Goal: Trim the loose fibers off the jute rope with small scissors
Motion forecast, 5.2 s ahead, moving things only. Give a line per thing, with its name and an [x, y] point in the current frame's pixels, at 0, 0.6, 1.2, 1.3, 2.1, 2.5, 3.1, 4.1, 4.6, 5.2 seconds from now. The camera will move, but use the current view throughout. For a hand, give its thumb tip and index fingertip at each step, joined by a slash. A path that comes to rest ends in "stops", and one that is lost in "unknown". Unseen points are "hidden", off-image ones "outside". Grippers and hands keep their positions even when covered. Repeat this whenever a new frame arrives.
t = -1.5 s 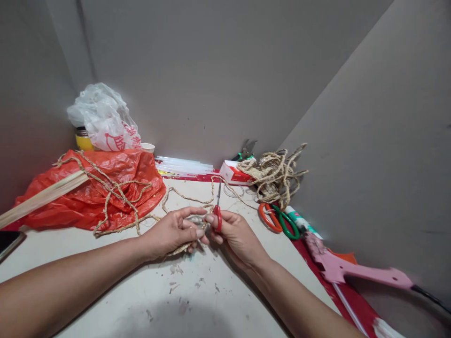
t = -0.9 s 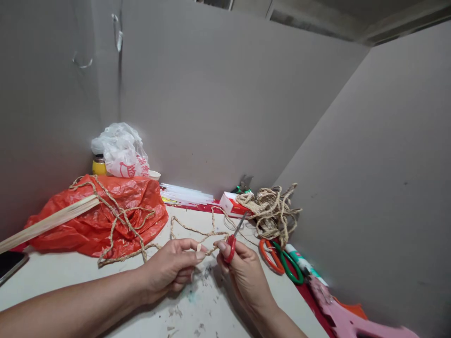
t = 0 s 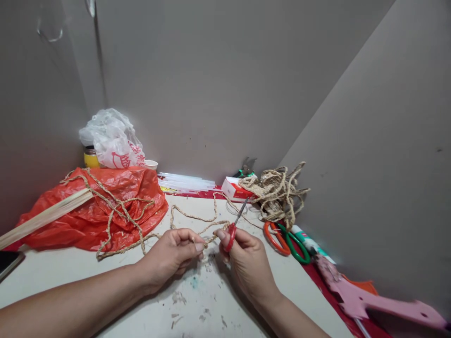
small red-handled scissors: [232, 232] [223, 232] [206, 242] [206, 242] [208, 240] [207, 240] [204, 245] [205, 244] stops
left hand: [207, 246]/[202, 248] [196, 238]/[198, 230] [189, 230]/[192, 225] [189, 229]/[193, 224] [187, 230]/[193, 222] [187, 229]/[193, 222] [190, 231]/[189, 227] stops
right hand: [220, 233]/[221, 246] [213, 234]/[228, 254] [210, 253]/[220, 260] [211, 252]/[220, 261] [214, 249]/[221, 258] [212, 250]/[221, 260] [209, 253]/[219, 259] [209, 252]/[217, 262] [210, 252]/[218, 261] [211, 248]/[219, 257]

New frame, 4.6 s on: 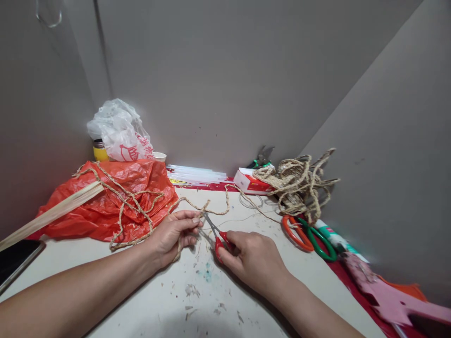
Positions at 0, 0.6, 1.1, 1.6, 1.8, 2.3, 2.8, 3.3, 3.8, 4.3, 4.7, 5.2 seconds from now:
left hand: [200, 223]/[199, 218] [200, 225]/[199, 219] [200, 225]/[199, 217] [200, 221]/[195, 220] [199, 221]/[195, 218] [203, 221]/[200, 220] [199, 221]/[199, 219] [200, 221]/[201, 217] [201, 218]/[197, 208] [200, 226]/[197, 202] [205, 219]/[204, 226] [205, 224]/[206, 224]

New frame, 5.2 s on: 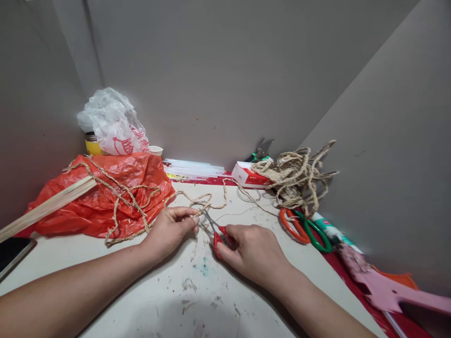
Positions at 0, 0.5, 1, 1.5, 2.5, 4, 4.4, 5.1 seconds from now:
small red-handled scissors: [216, 231] [217, 231] [217, 233] [217, 233] [245, 211] [214, 232] [214, 232] [221, 225]
left hand: [201, 219]/[203, 218] [198, 218]/[202, 220] [198, 221]/[204, 221] [199, 222]/[204, 221] [219, 232]/[224, 247] [201, 216]/[200, 215] [201, 216]/[199, 217] [199, 220]/[202, 214]
right hand: [221, 241]/[233, 249] [222, 242]/[234, 253] [222, 242]/[236, 253] [222, 243]/[240, 258] [232, 216]/[236, 231] [220, 242]/[232, 246] [220, 243]/[231, 250] [224, 234]/[237, 249]

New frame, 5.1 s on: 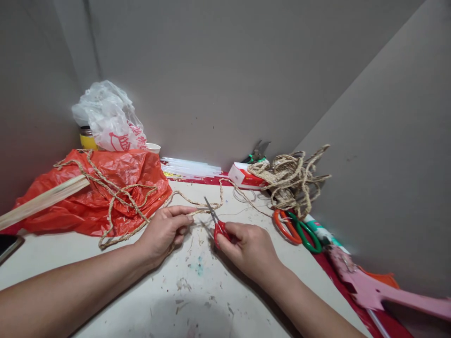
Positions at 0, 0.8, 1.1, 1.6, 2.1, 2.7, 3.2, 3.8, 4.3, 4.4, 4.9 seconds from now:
small red-handled scissors: [217, 224] [220, 228] [215, 232] [216, 230] [212, 230] [213, 230] [213, 228] [214, 228] [221, 221] [216, 225] [230, 215]
left hand: [196, 220]/[198, 214] [196, 217]/[197, 217] [196, 217]/[195, 217] [196, 219]/[197, 213] [197, 222]/[199, 215] [194, 222]/[196, 215] [191, 220]/[198, 211] [192, 221]/[198, 212] [193, 220]/[199, 212] [192, 220]/[199, 211] [209, 232]/[210, 223]
right hand: [220, 234]/[233, 249] [224, 237]/[233, 249] [222, 244]/[232, 254] [220, 241]/[232, 250] [218, 240]/[229, 246] [219, 239]/[229, 251] [218, 240]/[230, 248] [219, 238]/[230, 247] [222, 231]/[234, 247] [220, 236]/[232, 247] [221, 219]/[225, 236]

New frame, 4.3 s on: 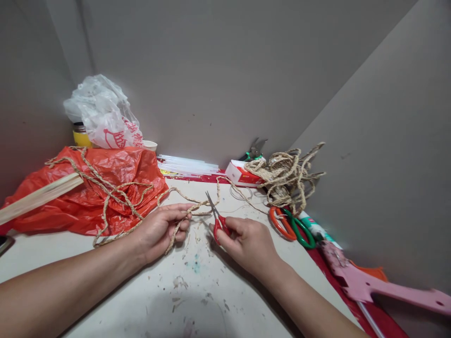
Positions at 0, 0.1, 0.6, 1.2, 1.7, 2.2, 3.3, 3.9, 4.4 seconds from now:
small red-handled scissors: [217, 219] [212, 222] [226, 212] [245, 206] [230, 218] [208, 229] [209, 229] [224, 217] [235, 212]
left hand: [189, 218]/[196, 210] [188, 218]/[195, 209] [205, 230]/[207, 221] [216, 247]/[219, 247] [200, 221]/[202, 224] [198, 215]/[199, 216] [195, 213]/[196, 212] [207, 235]/[207, 229] [213, 237]/[213, 235]
right hand: [218, 229]/[230, 244] [216, 233]/[228, 244] [217, 216]/[221, 234] [231, 211]/[236, 226] [219, 222]/[234, 239] [212, 241]/[224, 246] [212, 239]/[224, 254] [211, 225]/[220, 238] [222, 219]/[226, 228]

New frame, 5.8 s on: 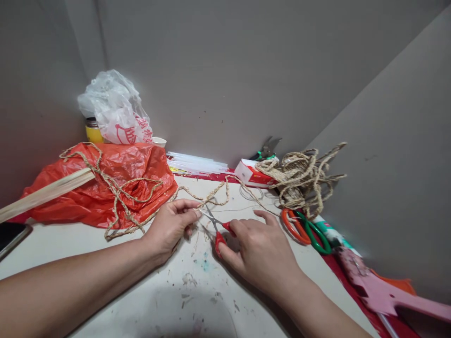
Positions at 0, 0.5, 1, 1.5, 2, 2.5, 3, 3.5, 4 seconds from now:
small red-handled scissors: [217, 228] [218, 228] [218, 226] [218, 229] [224, 222] [248, 210] [254, 206] [229, 225] [224, 229]
left hand: [204, 213]/[201, 208] [208, 217]/[202, 211] [207, 218]/[203, 212] [205, 216]/[203, 210] [206, 215]/[204, 210] [224, 243]/[223, 234] [226, 236]/[231, 251] [209, 214]/[214, 216] [209, 214]/[215, 215]
right hand: [223, 239]/[230, 236] [222, 237]/[232, 242] [223, 239]/[236, 251] [224, 241]/[235, 250] [225, 232]/[234, 247] [234, 214]/[238, 230] [240, 209]/[241, 224] [228, 234]/[245, 244] [230, 240]/[242, 245]

